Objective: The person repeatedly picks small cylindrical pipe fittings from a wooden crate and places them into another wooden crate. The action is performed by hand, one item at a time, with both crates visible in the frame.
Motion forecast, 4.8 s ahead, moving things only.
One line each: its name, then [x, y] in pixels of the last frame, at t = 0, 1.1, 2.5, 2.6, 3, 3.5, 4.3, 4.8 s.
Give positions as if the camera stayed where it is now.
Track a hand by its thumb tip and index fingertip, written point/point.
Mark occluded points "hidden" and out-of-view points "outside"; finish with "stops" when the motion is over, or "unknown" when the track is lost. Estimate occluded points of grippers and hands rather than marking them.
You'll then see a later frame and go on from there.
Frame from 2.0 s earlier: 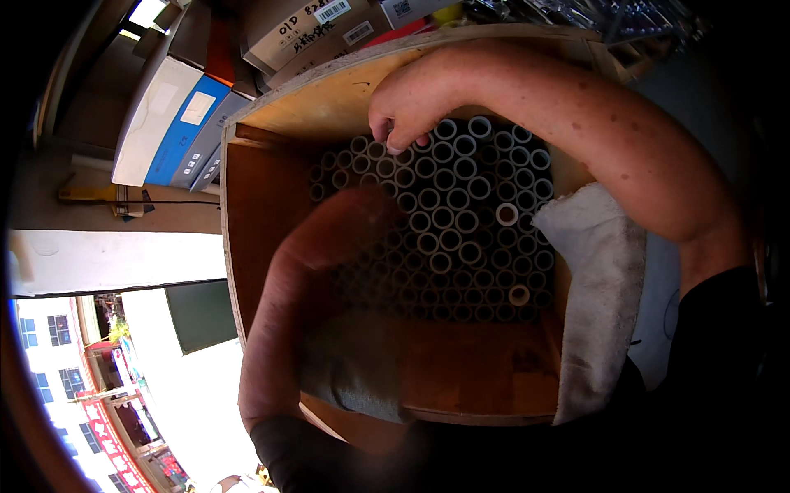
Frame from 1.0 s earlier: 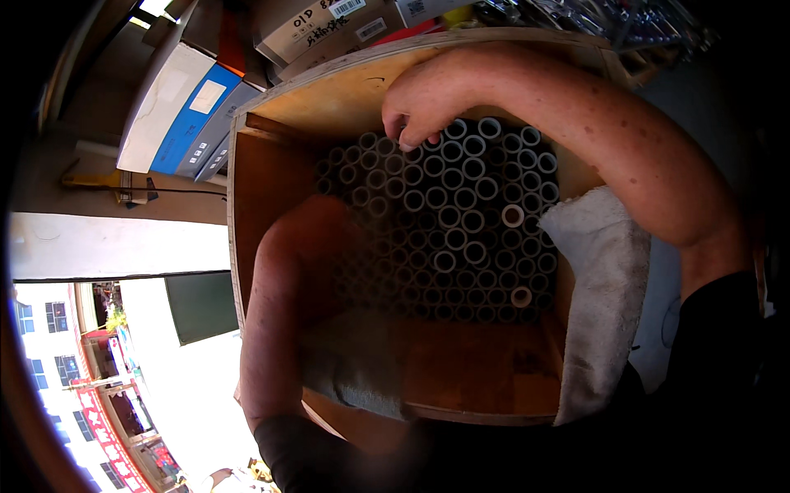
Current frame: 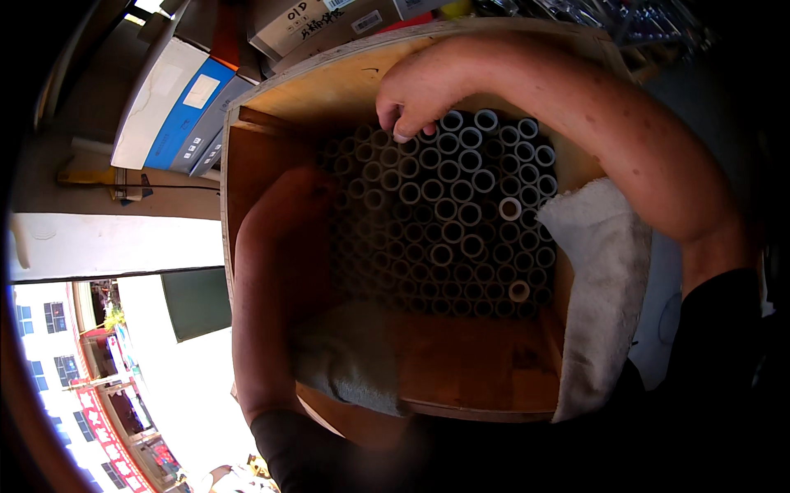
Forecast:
left hand: [340, 209]/[352, 194] [434, 257]/[448, 249] [328, 189]/[346, 188] [319, 201]/[325, 200] [323, 208]/[332, 200] [327, 230]/[335, 221] [316, 225]/[328, 211] [337, 235]/[357, 222]

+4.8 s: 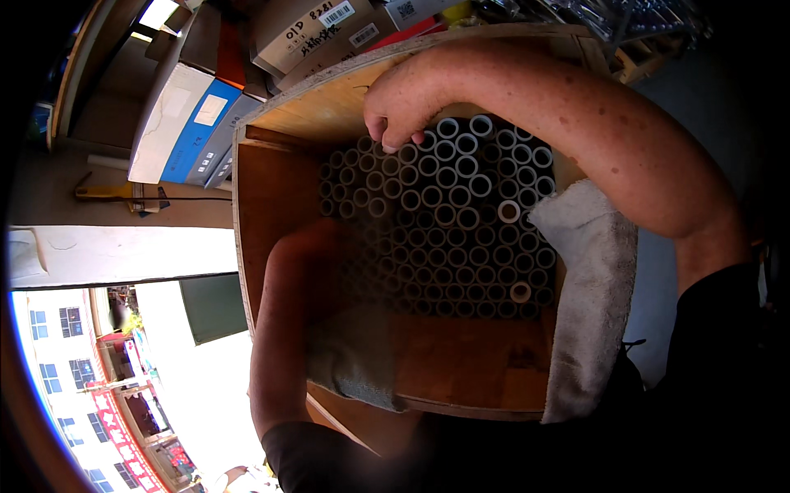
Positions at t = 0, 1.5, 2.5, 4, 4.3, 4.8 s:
left hand: [343, 240]/[363, 228] [394, 251]/[399, 243] [360, 238]/[361, 233] [361, 231]/[355, 217] [359, 233]/[355, 224] [347, 231]/[360, 214]

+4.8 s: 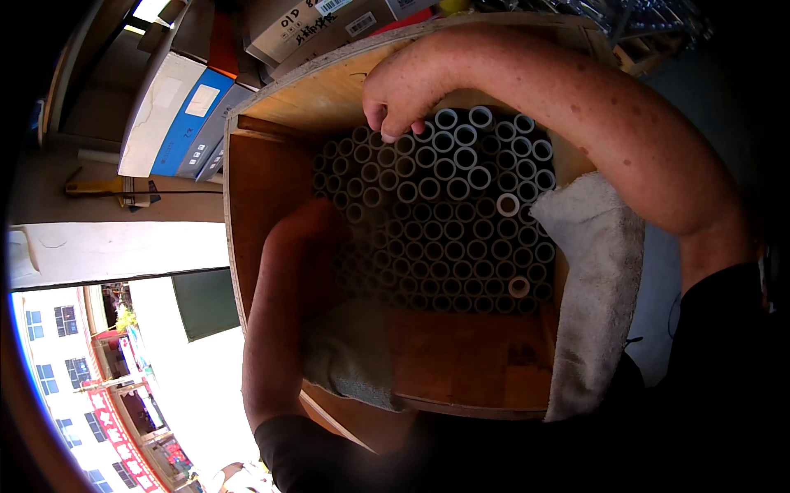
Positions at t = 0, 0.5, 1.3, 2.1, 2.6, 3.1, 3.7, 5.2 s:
left hand: [338, 226]/[353, 208] [248, 236]/[246, 205] [347, 386]/[337, 380] [363, 388]/[353, 382] [361, 382]/[352, 376] [339, 407]/[335, 400] [377, 409]/[374, 402] [393, 418]/[384, 408]
right hand: [391, 137]/[388, 127] [401, 124]/[394, 114] [411, 111]/[399, 106] [399, 128]/[392, 118] [409, 107]/[396, 104] [415, 65]/[404, 63] [411, 66]/[400, 63] [390, 126]/[383, 119]

